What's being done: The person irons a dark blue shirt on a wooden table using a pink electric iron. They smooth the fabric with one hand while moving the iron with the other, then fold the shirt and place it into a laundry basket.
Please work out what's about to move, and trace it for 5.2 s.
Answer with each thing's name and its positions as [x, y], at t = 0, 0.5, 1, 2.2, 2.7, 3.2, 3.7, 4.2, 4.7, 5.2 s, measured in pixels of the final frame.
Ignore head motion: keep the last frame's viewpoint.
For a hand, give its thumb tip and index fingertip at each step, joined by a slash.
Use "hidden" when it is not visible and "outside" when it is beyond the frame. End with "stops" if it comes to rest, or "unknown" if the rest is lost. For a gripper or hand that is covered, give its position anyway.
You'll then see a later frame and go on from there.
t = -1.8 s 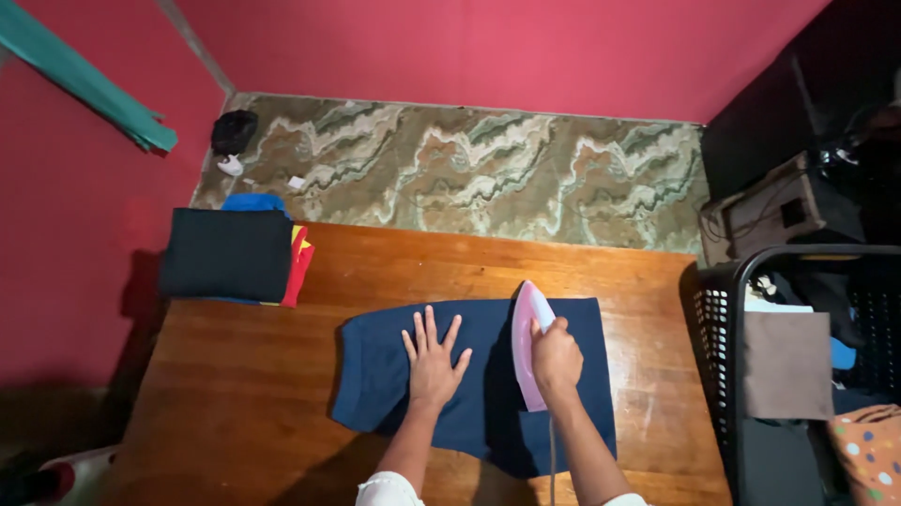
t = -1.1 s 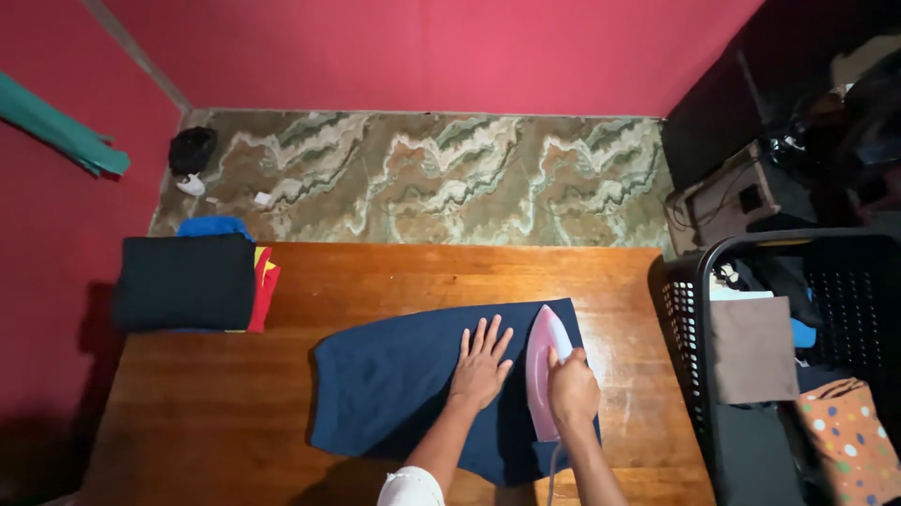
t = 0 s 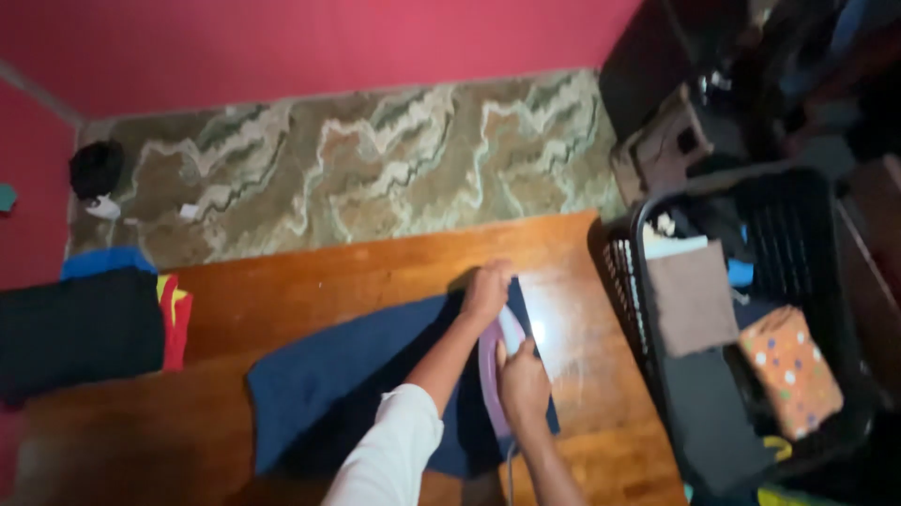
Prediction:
pink electric iron: [504, 368] [527, 423] [515, 439] [430, 422] [439, 397] [357, 411] [445, 450] [356, 447] [448, 452] [409, 415]
dark blue garment: [401, 387] [398, 394] [392, 403] [411, 407] [401, 408] [412, 411] [408, 414] [413, 400] [411, 410] [413, 397]
left hand: [497, 291]/[505, 289] [430, 446]/[423, 407] [354, 459]/[336, 422] [308, 445]/[296, 411] [307, 444]/[286, 406] [308, 450]/[272, 402] [306, 448]/[272, 407] [277, 444]/[283, 399] [285, 457]/[291, 416] [309, 432]/[320, 388]
right hand: [500, 348]/[523, 358] [530, 400]/[547, 414] [502, 416]/[526, 415] [417, 432]/[434, 405] [426, 398]/[446, 373] [344, 420]/[360, 389] [434, 452]/[452, 438] [346, 457]/[356, 436] [439, 454]/[454, 441] [399, 418]/[415, 392]

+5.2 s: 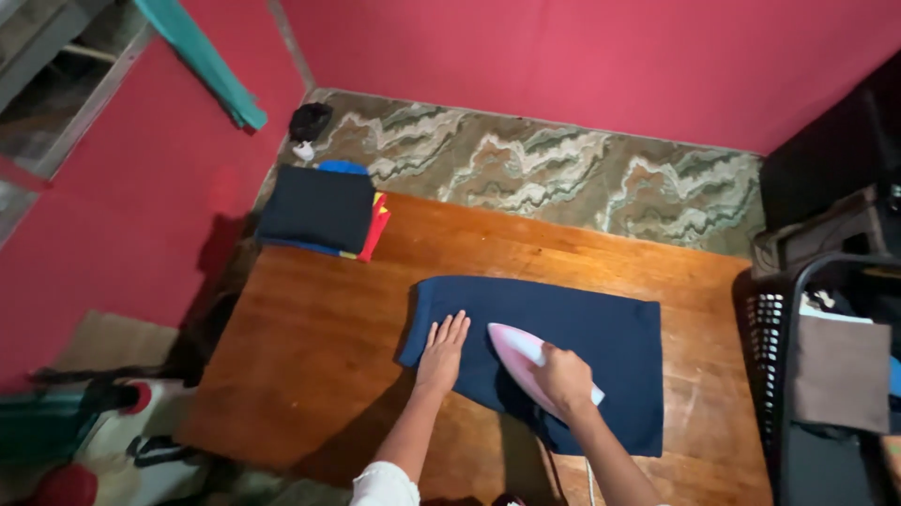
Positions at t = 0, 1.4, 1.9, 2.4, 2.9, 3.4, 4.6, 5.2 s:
pink electric iron: [535, 367] [638, 341] [649, 360] [614, 336] [608, 358] [487, 335] [624, 338] [641, 404]
dark blue garment: [542, 354] [539, 352] [546, 356] [548, 349] [544, 353] [555, 353] [531, 348] [516, 354]
left hand: [448, 351]/[467, 320] [540, 365]/[547, 318] [541, 367]/[548, 319] [543, 365]/[542, 312] [503, 346]/[490, 298] [450, 319]/[450, 290] [500, 330]/[491, 292] [511, 380]/[517, 350]
right hand: [528, 365]/[544, 351] [642, 322]/[652, 340] [658, 341]/[665, 362] [616, 318]/[628, 334] [608, 333]/[621, 350] [471, 317]/[490, 325] [623, 321]/[636, 337] [635, 382]/[645, 395]

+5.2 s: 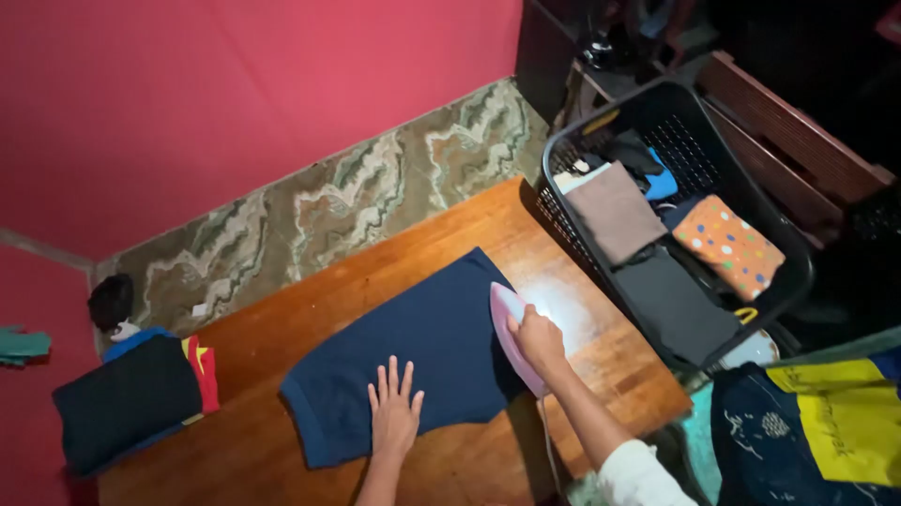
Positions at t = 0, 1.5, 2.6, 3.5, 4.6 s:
pink electric iron: [518, 336] [612, 306] [617, 325] stops
dark blue garment: [411, 365] [415, 348] [429, 379] [403, 371] [422, 373]
left hand: [421, 390]/[410, 362] [392, 439]/[385, 409] [353, 456]/[361, 455] [387, 470]/[387, 471] outside/[417, 462]
right hand: [510, 318]/[527, 321] [604, 325]/[609, 322] [546, 367]/[539, 363] [444, 344]/[457, 312] [494, 484]/[467, 461]

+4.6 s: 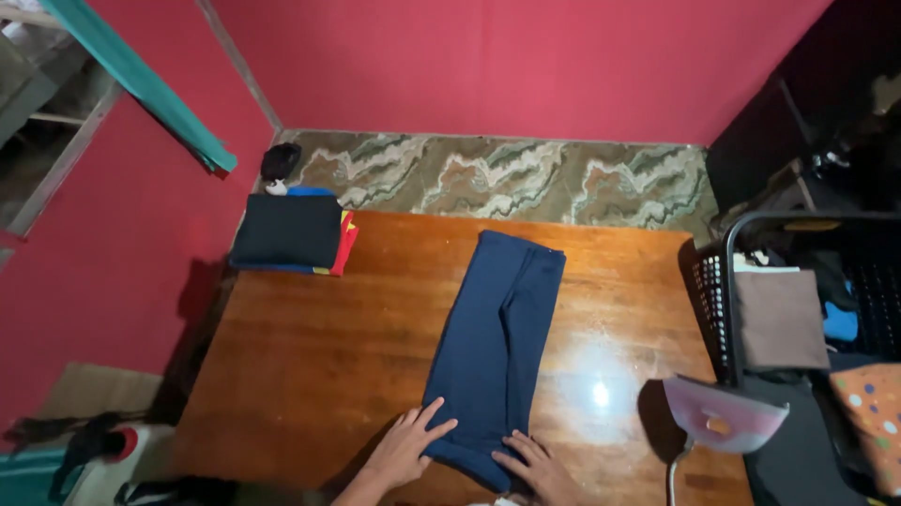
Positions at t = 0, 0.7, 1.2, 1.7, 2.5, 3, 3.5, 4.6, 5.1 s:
dark blue garment: [496, 354] [493, 357] [495, 349] [496, 347] [508, 378] [497, 392] outside [829, 399] [829, 399]
left hand: [422, 452]/[457, 422] [466, 397]/[447, 354] [454, 374]/[445, 341] [427, 375]/[474, 375] [470, 366]/[447, 368] [458, 398]/[429, 358] [667, 468]/[706, 425] outside outside
right hand: [506, 487]/[492, 452] [529, 386]/[536, 389] [543, 382]/[554, 368] [551, 402]/[522, 383] [551, 393]/[546, 393] [512, 419]/[524, 418] outside outside outside

